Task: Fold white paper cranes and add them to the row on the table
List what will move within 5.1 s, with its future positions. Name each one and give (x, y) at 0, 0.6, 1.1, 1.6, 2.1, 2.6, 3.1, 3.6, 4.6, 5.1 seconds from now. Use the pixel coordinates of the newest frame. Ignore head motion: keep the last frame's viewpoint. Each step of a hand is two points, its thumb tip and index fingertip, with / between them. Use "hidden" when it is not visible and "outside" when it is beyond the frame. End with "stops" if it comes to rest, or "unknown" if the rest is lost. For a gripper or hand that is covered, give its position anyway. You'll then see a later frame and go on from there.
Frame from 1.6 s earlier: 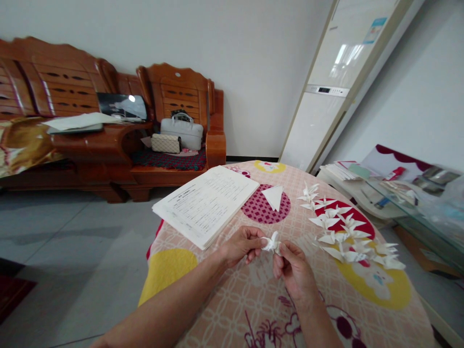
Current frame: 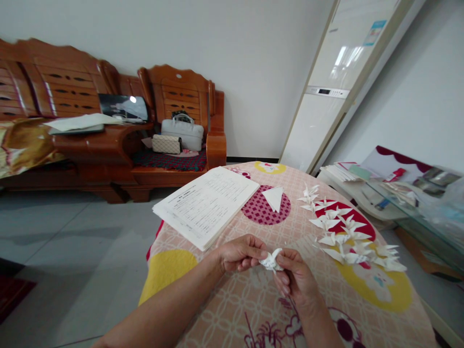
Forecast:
white paper crane: (272, 261) (272, 246) (271, 247) (272, 248) (272, 250) (275, 248) (276, 247) (276, 245) (275, 239) (277, 236)
left hand: (270, 257)/(263, 260) (268, 244)/(263, 248) (268, 244)/(263, 249) (268, 245)/(262, 250) (269, 245)/(264, 251) (268, 242)/(260, 250) (269, 243)/(262, 248) (267, 240)/(260, 246) (262, 232)/(255, 247) (263, 230)/(266, 230)
right hand: (278, 257)/(281, 269) (280, 247)/(282, 260) (281, 248)/(283, 261) (280, 249)/(283, 261) (280, 251)/(282, 263) (283, 248)/(287, 262) (287, 246)/(288, 262) (288, 246)/(290, 265) (291, 244)/(287, 255) (290, 242)/(287, 252)

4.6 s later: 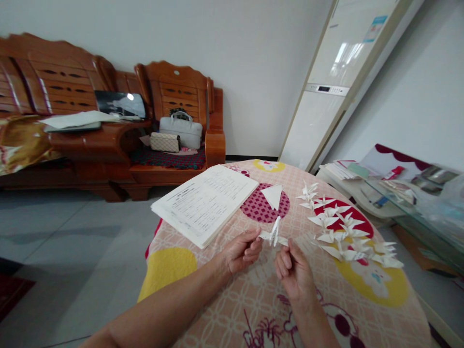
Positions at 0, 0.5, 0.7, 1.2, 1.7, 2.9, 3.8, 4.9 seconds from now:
left hand: (261, 230)/(254, 244) (261, 228)/(265, 228) (260, 245)/(269, 228) (254, 240)/(259, 238) (263, 247)/(268, 242) (262, 251)/(268, 253) (265, 246)/(275, 248) (266, 242)/(271, 229)
right hand: (290, 242)/(285, 252) (288, 239)/(286, 249) (286, 239)/(284, 250) (274, 247)/(270, 237) (280, 251)/(275, 248) (275, 250)/(267, 257) (274, 248)/(265, 254) (282, 245)/(274, 244)

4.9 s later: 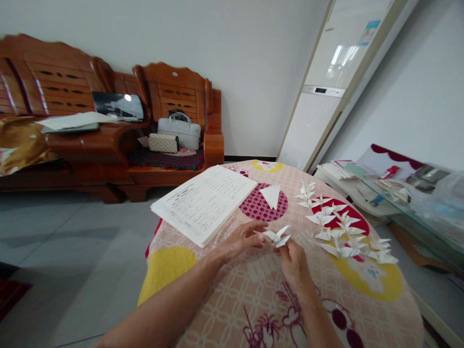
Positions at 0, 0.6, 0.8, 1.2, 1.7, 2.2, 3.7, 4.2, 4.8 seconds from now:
white paper crane: (278, 238) (274, 244) (273, 239) (275, 245) (275, 246) (275, 246) (277, 248) (269, 248) (279, 246)
left hand: (265, 240)/(270, 227) (271, 246)/(269, 245) (265, 237)/(263, 240) (267, 239)/(266, 243) (268, 239)/(266, 243) (270, 237)/(266, 243) (269, 240)/(265, 247) (263, 227)/(260, 229) (279, 249)/(277, 237)
right hand: (281, 243)/(273, 242) (280, 249)/(270, 236) (280, 249)/(272, 231) (274, 244)/(272, 241) (275, 244)/(272, 243) (274, 244)/(270, 243) (276, 245)/(270, 243) (280, 240)/(275, 238) (290, 241)/(286, 238)

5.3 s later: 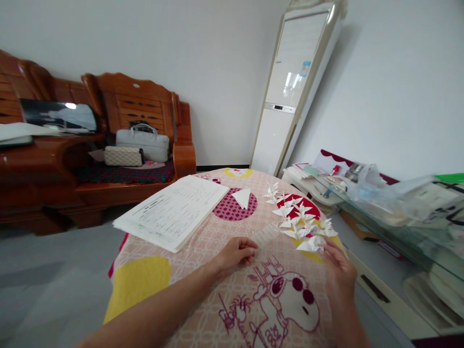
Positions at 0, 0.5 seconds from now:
right hand: (318, 249)/(319, 246) (321, 239)/(322, 236)

